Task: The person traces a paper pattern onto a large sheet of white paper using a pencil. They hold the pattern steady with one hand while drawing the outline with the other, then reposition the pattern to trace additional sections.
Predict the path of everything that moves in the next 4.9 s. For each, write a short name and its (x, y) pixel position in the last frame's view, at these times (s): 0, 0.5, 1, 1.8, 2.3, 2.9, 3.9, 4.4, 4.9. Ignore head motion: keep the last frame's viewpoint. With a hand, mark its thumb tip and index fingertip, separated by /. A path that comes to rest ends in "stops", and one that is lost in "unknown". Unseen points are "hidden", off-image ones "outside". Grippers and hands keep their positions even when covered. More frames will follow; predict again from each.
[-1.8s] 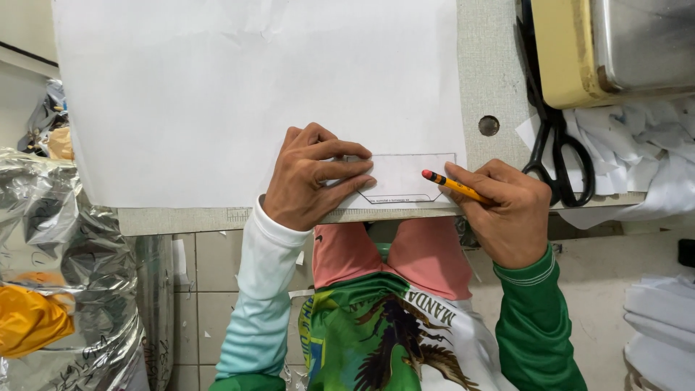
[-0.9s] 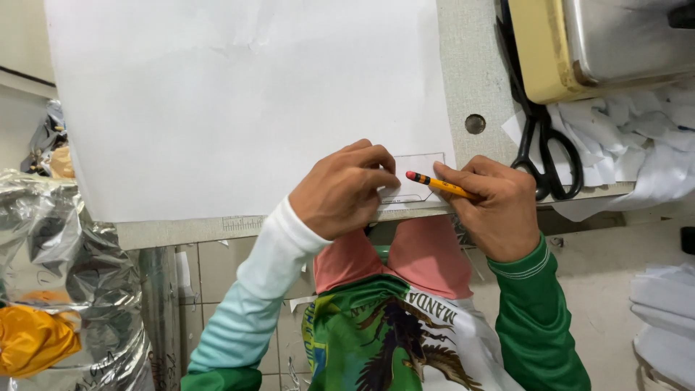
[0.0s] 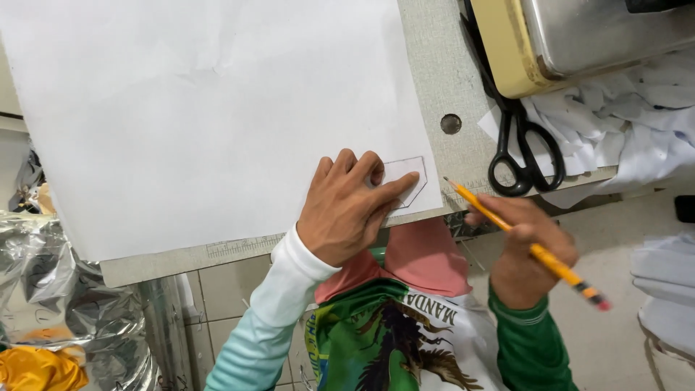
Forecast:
yellow pencil with red eraser: (519, 237) (487, 254) (501, 183) (520, 147) (499, 171) (567, 168) (442, 156) (437, 126) (432, 128)
small paper pattern with angled corners: (387, 186) (384, 184) (382, 185) (384, 184) (384, 184) (385, 185) (373, 142) (383, 144) (380, 134)
left hand: (394, 192)/(415, 177) (388, 191)/(413, 175) (390, 189)/(410, 177) (388, 191)/(413, 176) (392, 192)/(414, 178) (388, 189)/(408, 170) (272, 154)/(280, 144) (245, 149)/(248, 143) (251, 155)/(253, 146)
right hand: (525, 231)/(493, 200) (449, 222)/(455, 211) (439, 189)/(440, 191) (449, 160)/(455, 165) (432, 182)/(437, 185) (489, 154)/(492, 154) (436, 135)/(424, 112) (422, 131)/(415, 105) (418, 141)/(428, 123)

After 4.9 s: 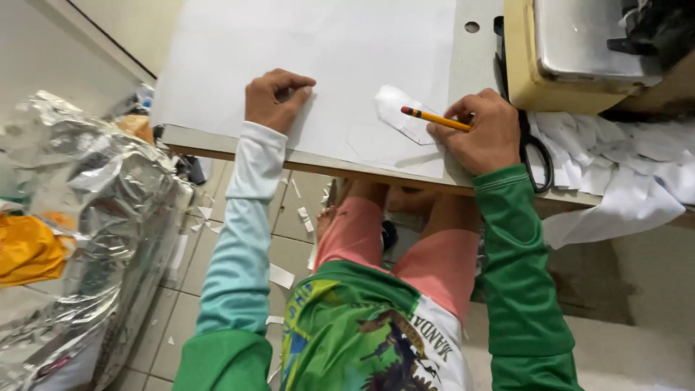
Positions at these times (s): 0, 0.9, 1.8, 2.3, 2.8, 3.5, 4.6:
yellow pencil with red eraser: (447, 123) (429, 130) (444, 150) (432, 147) (427, 145) (423, 145) (429, 149)
small paper pattern with angled corners: (406, 115) (409, 118) (396, 111) (381, 122) (379, 122) stops
large white paper sheet: (315, 49) (315, 49) (309, 28) (302, 40) (307, 53) stops
left hand: (308, 90)/(313, 84) (323, 95)/(321, 92) (381, 94)/(407, 94) (370, 115)/(387, 109) (369, 114)/(385, 111) (368, 114)/(385, 110) (360, 111)/(382, 112)
right hand: (433, 130)/(446, 118) (439, 141)/(441, 132) (452, 129)/(445, 114) (424, 134)/(417, 117) (423, 136)/(418, 116) (419, 138)/(415, 119) (424, 139)/(420, 122)

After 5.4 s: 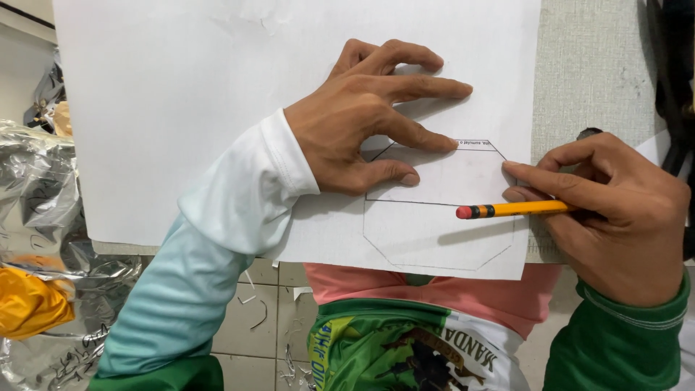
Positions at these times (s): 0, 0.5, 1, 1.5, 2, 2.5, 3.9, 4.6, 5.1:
yellow pencil with red eraser: (532, 207) (527, 210) (523, 210) stops

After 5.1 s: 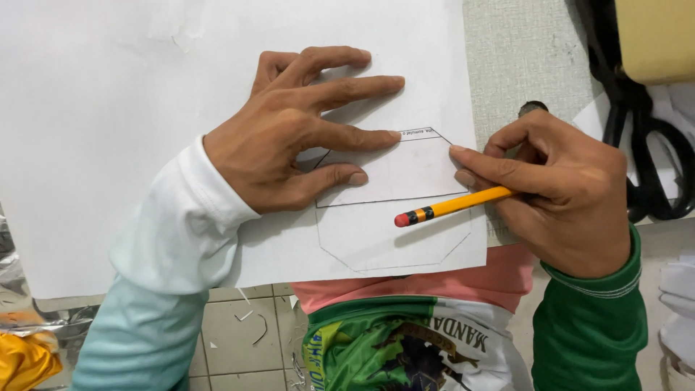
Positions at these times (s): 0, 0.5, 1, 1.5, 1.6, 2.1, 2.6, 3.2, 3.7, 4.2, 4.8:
yellow pencil with red eraser: (470, 200) (471, 203) (476, 203) (482, 201) (482, 202) (475, 204) (469, 204) (470, 202) (469, 202) (469, 195) (644, 274)
left hand: (367, 177)/(396, 151) (367, 177)/(396, 152) (364, 179)/(393, 147) (365, 180)/(392, 147) (365, 179)/(392, 148) (366, 175)/(397, 148) (368, 174)/(397, 148) (367, 173)/(397, 145) (387, 185)/(395, 163) (462, 241)/(450, 170) (469, 232)/(452, 165)
right hand: (463, 169)/(456, 149) (459, 171)/(457, 150) (464, 173)/(459, 146) (472, 173)/(462, 142) (472, 173)/(463, 143) (472, 172)/(461, 144) (462, 172)/(460, 149) (461, 169)/(459, 147) (463, 173)/(452, 149) (475, 164)/(455, 145) (594, 243)/(557, 202)

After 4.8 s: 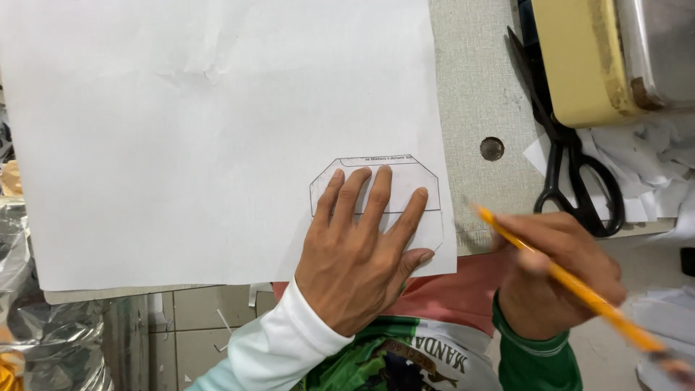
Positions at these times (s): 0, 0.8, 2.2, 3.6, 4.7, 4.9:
yellow pencil with red eraser: (567, 280) (488, 277) (511, 209) (441, 130) (489, 166) (456, 191)
left hand: (434, 247)/(420, 191) (436, 241)/(421, 190) (442, 244)/(419, 187) (439, 249)/(412, 191) (440, 262)/(412, 199) (430, 261)/(407, 202)
right hand: (527, 254)/(504, 224) (456, 220)/(457, 204) (451, 178)/(445, 161) (373, 152)/(370, 143) (425, 165)/(403, 109) (408, 169)/(385, 155)

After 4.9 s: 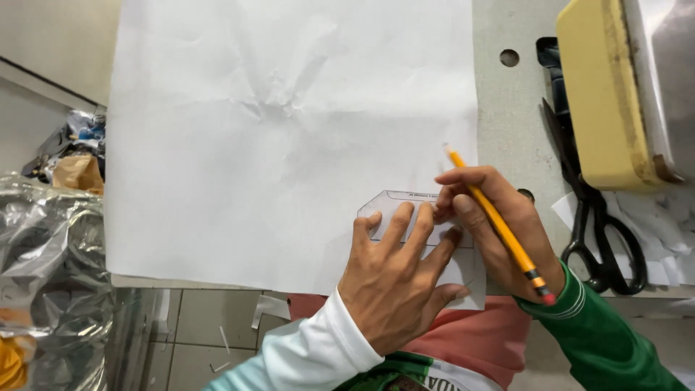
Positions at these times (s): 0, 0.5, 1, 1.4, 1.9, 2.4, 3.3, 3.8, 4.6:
yellow pencil with red eraser: (497, 223) (463, 230) (452, 243) (396, 253) (309, 225) (315, 224) (328, 217) (307, 242) (305, 252)
left hand: (466, 285)/(449, 228) (397, 223)/(412, 221) (389, 216)/(436, 189) (399, 218)/(407, 194) (376, 181)/(381, 187) (362, 195)/(356, 179) (373, 196)/(368, 197) (350, 217)/(343, 219) (351, 221)/(339, 227)
right hand: (457, 198)/(435, 185) (429, 225)/(434, 208) (436, 225)/(420, 219) (435, 227)/(424, 230) (434, 225)/(386, 223) (439, 229)/(383, 227) (438, 228)/(381, 228) (433, 231)/(381, 229) (433, 230)/(382, 229)

